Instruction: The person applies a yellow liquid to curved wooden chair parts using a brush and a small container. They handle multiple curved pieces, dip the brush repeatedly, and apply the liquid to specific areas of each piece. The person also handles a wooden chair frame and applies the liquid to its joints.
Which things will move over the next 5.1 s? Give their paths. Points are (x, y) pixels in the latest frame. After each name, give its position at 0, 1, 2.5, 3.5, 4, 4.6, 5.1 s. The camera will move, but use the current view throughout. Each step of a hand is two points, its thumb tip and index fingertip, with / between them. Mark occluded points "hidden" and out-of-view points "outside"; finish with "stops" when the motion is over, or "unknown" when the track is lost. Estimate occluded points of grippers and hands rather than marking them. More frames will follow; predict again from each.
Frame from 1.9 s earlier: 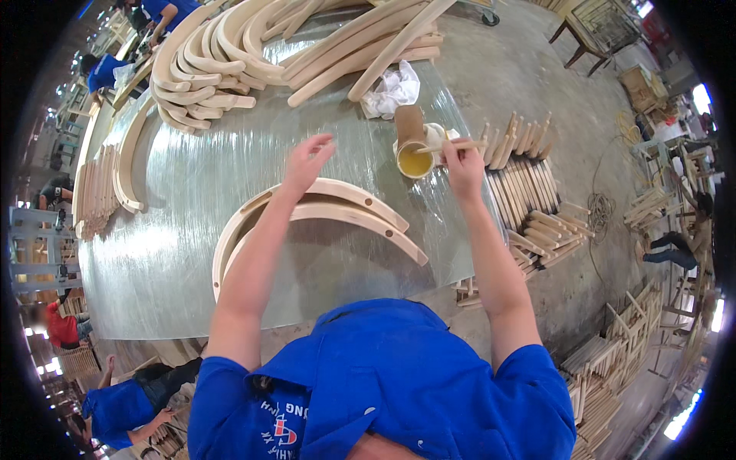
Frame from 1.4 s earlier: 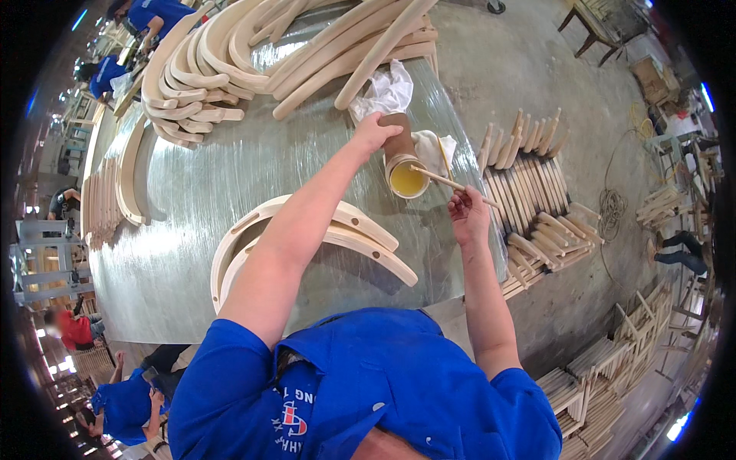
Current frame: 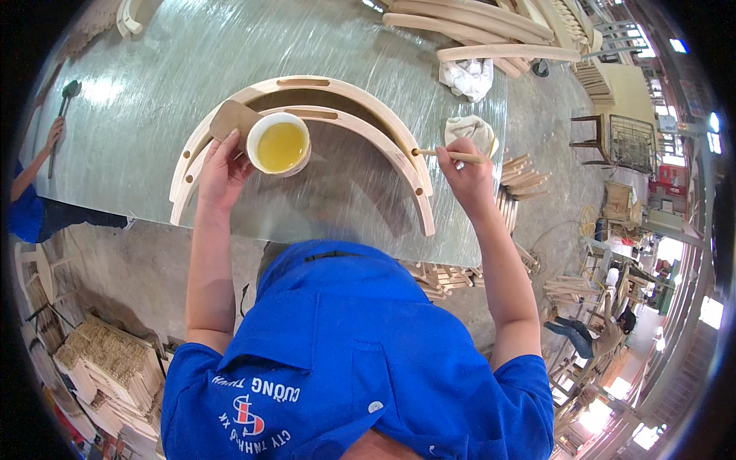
cup of yellow glue on a brown wooden base: (270, 141) (292, 149) (347, 167) (337, 169) (317, 172) stops
wooden glue applicator stick: (451, 155) (444, 150) (443, 163) (477, 204) (451, 194) (452, 184) (453, 188)
left hand: (232, 133)/(242, 126) (248, 142)/(259, 134) (309, 155)/(314, 143) (302, 163)/(305, 152) (282, 170)/(286, 159) (281, 172)/(285, 161) (281, 176)/(285, 165)
right hand: (441, 151)/(451, 156) (435, 146)/(444, 150) (463, 156)/(458, 161) (475, 199)/(479, 202) (444, 190)/(454, 196) stops

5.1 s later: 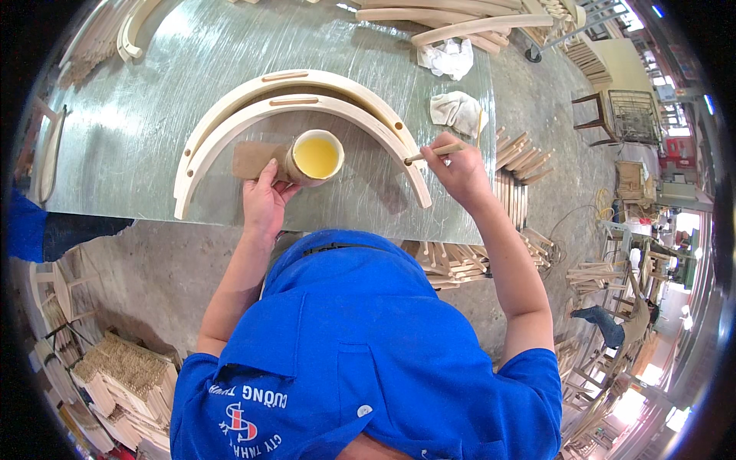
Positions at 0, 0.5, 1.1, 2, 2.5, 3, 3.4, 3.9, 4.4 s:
cup of yellow glue on a brown wooden base: (304, 158) (304, 158) (268, 167) (172, 188) (156, 218) (152, 227) stops
wooden glue applicator stick: (437, 152) (438, 151) (343, 140) (225, 154) (184, 137) (182, 129) (177, 129) stops
left hand: (272, 162)/(276, 153) (272, 161)/(276, 152) (237, 170)/(245, 160) (153, 199)/(160, 188) (142, 235)/(146, 223) (139, 244)/(144, 234) stops
right hand: (426, 152)/(437, 156) (426, 151)/(439, 154) (330, 133)/(339, 141) (240, 140)/(238, 157) (175, 137)/(189, 134) (174, 134)/(186, 130) (170, 133)/(182, 128) stops

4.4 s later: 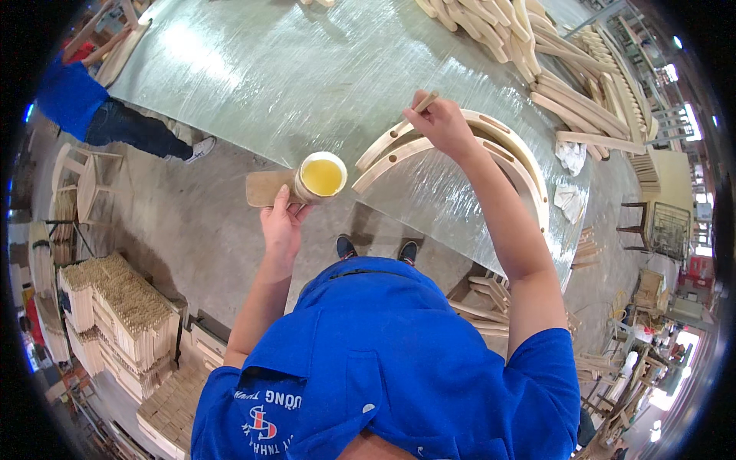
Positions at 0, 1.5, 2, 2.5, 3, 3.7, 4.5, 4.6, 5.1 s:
cup of yellow glue on a brown wooden base: (311, 181) (357, 170) (360, 164) (352, 161) (308, 193) (305, 203) (311, 202) (311, 199) (325, 168)
wooden glue applicator stick: (417, 112) (436, 144) (431, 136) (439, 133) (428, 138) (415, 136) (408, 137) (413, 139) (443, 136)
left hand: (283, 188)/(288, 179) (333, 184)/(329, 173) (334, 176)/(332, 169) (325, 174)/(326, 167) (289, 211)/(291, 204) (287, 223)/(288, 216) (291, 220)/(292, 212) (290, 216)/(292, 208) (299, 175)/(302, 169)
right hand: (406, 113)/(419, 116) (443, 137)/(444, 134) (451, 129)/(449, 131) (463, 119)/(458, 126) (420, 137)/(431, 140) (404, 138)/(418, 139) (404, 142)/(415, 137) (408, 143)/(417, 138) (459, 128)/(460, 131)

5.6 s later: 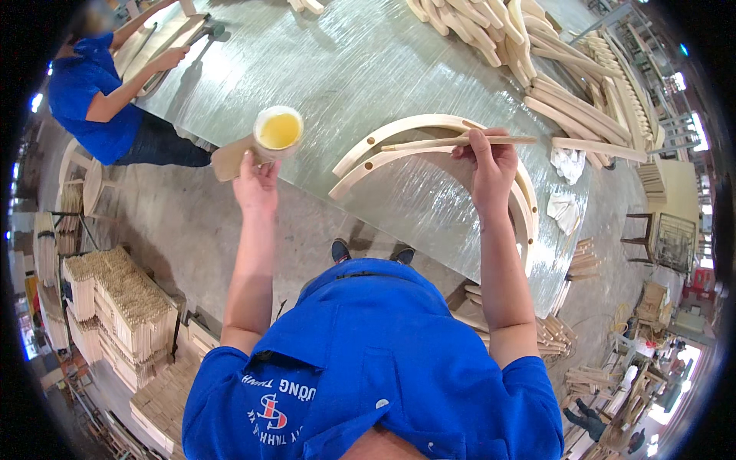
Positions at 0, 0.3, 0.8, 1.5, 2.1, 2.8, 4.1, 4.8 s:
cup of yellow glue on a brown wooden base: (269, 137) (311, 167) (418, 154) (437, 119) (403, 99) (394, 101) (398, 100) (407, 100)
wooden glue applicator stick: (458, 141) (463, 142) (493, 148) (488, 151) (514, 147) (505, 147) (516, 143) (490, 137)
left hand: (248, 154)/(251, 147) (290, 180)/(294, 173) (399, 153)/(395, 144) (420, 115)/(424, 114) (382, 98)/(389, 96) (375, 100)/(380, 99) (377, 98)/(385, 96) (387, 95)/(394, 93)
right hand: (477, 131)/(474, 136) (478, 134)/(473, 133) (496, 136)/(489, 141) (504, 153)/(497, 161) (511, 143)/(514, 150) (494, 139)/(501, 145) (508, 135)/(512, 146) (486, 129)/(493, 136)

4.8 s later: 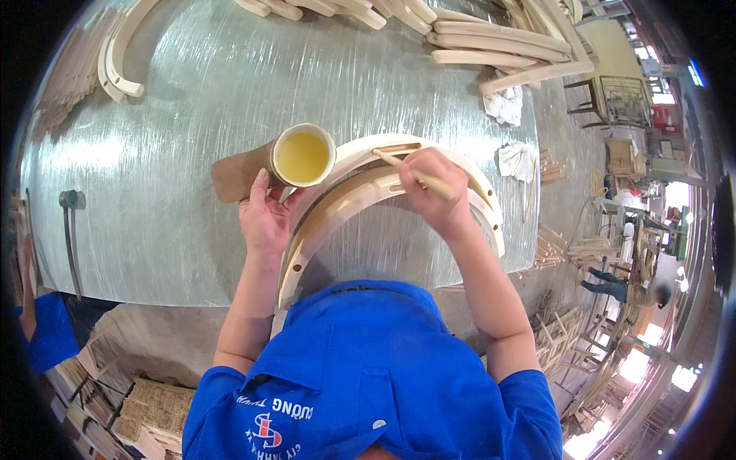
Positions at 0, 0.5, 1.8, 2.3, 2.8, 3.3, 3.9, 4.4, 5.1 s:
cup of yellow glue on a brown wooden base: (290, 160) (284, 155) (273, 154) (229, 182) (363, 267) (410, 260) (386, 249) (339, 219) (360, 187)
wooden glue applicator stick: (416, 175) (451, 161) (457, 172) hidden hidden hidden (478, 244) (452, 230) (452, 204)
left hand: (263, 173)/(270, 161) (255, 170)/(265, 157) (243, 171)/(253, 156) (209, 209)/(215, 191) (340, 277)/(342, 262) (395, 266)/(391, 253) (366, 264)/(359, 244) (313, 231)/(312, 211) (329, 193)/(333, 179)
right hand: (407, 166)/(420, 172) (444, 157)/(452, 159) (402, 180)/(384, 144) (507, 168)/(507, 146) (503, 155)/(502, 152) (552, 165)/(550, 152) (469, 245)/(464, 246) (466, 236)/(469, 228) (470, 207)/(460, 211)

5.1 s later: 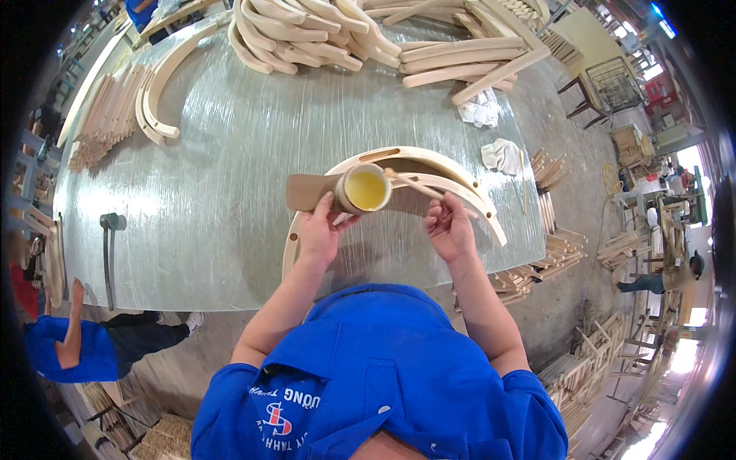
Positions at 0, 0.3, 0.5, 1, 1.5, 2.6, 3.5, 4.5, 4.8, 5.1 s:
cup of yellow glue on a brown wooden base: (352, 190) (294, 189) (283, 188) (285, 193) (285, 193) (293, 192) (302, 185) (305, 182) (309, 178) (312, 175)
wooden glue applicator stick: (434, 193) (448, 192) (438, 193) (433, 193) (428, 194) (423, 188) (441, 193) (414, 203) (437, 197) (439, 194)
left hand: (327, 195)/(331, 187) (276, 200)/(281, 191) (264, 202)/(268, 193) (265, 205)/(268, 195) (266, 207)/(270, 198) (272, 205)/(274, 193) (280, 194)/(282, 184) (282, 190)/(285, 178) (285, 185)/(289, 174) (287, 180)/(290, 169)
right hand: (450, 192)/(442, 198) (462, 182)/(457, 191) (445, 185)/(445, 194) (433, 187)/(435, 197) (421, 188)/(429, 195) (418, 182)/(429, 192) (433, 183)/(443, 193) (411, 201)/(415, 199) (432, 193)/(436, 195) (433, 191)/(438, 194)

